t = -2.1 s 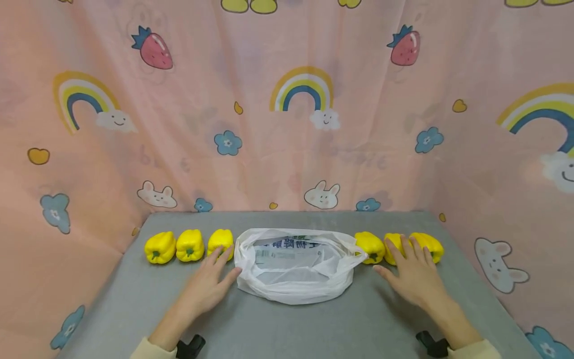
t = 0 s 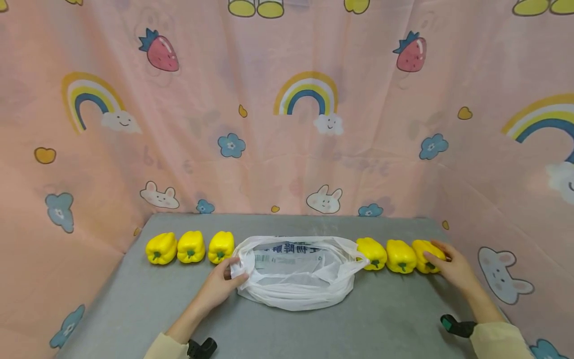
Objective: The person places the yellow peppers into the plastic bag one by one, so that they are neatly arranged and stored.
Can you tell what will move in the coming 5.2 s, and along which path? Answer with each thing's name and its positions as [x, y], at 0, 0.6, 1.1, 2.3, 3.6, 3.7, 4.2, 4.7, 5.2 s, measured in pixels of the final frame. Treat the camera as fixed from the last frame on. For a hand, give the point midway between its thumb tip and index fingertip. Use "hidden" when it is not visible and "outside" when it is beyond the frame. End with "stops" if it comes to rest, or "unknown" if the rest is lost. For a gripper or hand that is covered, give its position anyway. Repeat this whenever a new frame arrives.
yellow bell pepper: [428, 256] [432, 253] [423, 239] [353, 226] [286, 238] [283, 239] [273, 247] [267, 249] [265, 248]
right hand: [435, 245] [442, 242] [434, 229] [363, 216] [293, 229] [290, 230] [279, 236] [274, 238] [273, 239]

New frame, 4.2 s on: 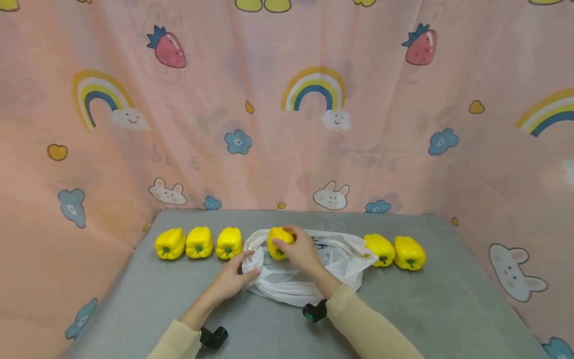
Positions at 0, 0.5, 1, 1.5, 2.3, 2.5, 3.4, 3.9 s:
right hand: [286, 233] [281, 234] [280, 236] [291, 234] [349, 220] [364, 220] [415, 229] [413, 240]

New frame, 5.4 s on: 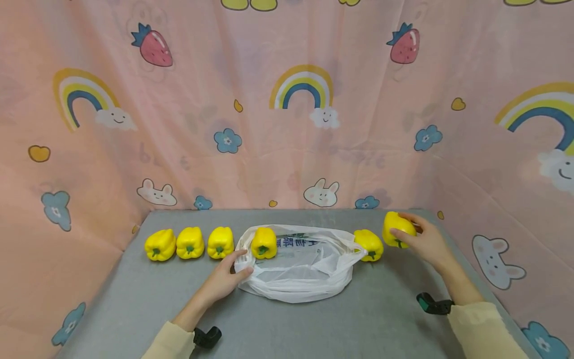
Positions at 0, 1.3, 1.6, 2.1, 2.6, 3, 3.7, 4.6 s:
yellow bell pepper: [398, 229] [329, 221] [313, 225] [297, 236] [291, 242] stops
right hand: [402, 220] [334, 214] [317, 218] [299, 228] [293, 234] [292, 232] [302, 229] [349, 220]

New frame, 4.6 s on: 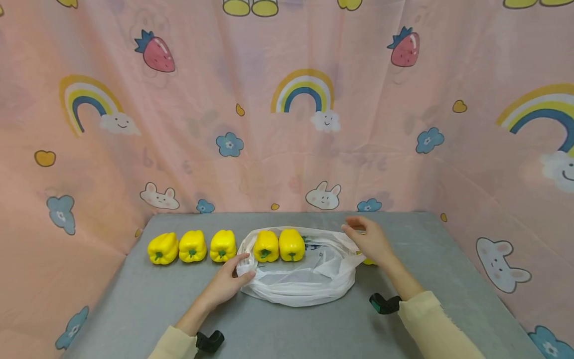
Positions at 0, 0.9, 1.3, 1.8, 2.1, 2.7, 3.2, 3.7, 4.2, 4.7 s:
yellow bell pepper: [369, 258] [369, 258] [369, 248] [371, 245] [373, 240] [376, 229] [364, 224] [345, 224] [329, 229] [319, 236]
right hand: [351, 222] [379, 231] [375, 236] [375, 236] [379, 231] [382, 220] [371, 216] [351, 217] [334, 221] [325, 229]

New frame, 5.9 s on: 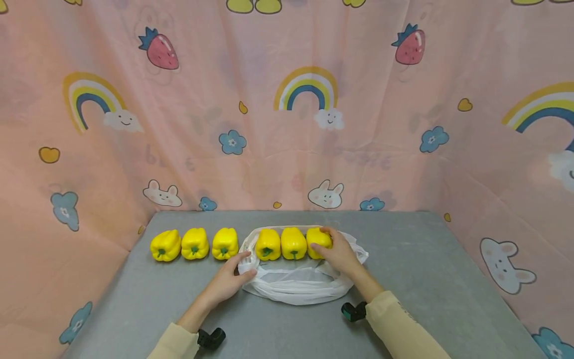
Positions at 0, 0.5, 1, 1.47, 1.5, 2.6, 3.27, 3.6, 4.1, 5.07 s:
left hand: [263, 259] [263, 259] [263, 258] [262, 258] [262, 258] [262, 257] [250, 252] [238, 240] [235, 227] [241, 233]
right hand: [324, 235] [331, 234] [346, 229] [363, 229] [364, 230] [350, 254] stops

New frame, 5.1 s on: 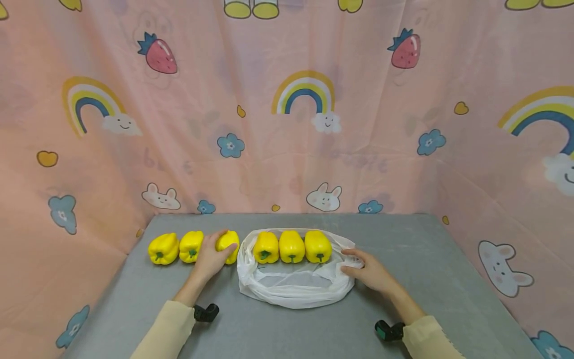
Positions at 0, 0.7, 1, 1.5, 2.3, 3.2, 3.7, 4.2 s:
yellow bell pepper: [227, 246] [226, 242] [224, 235] [234, 231] [263, 236] [299, 259] [313, 270] [320, 275]
left hand: [239, 236] [237, 231] [236, 224] [245, 221] [275, 228] [311, 248] [324, 257] [330, 263]

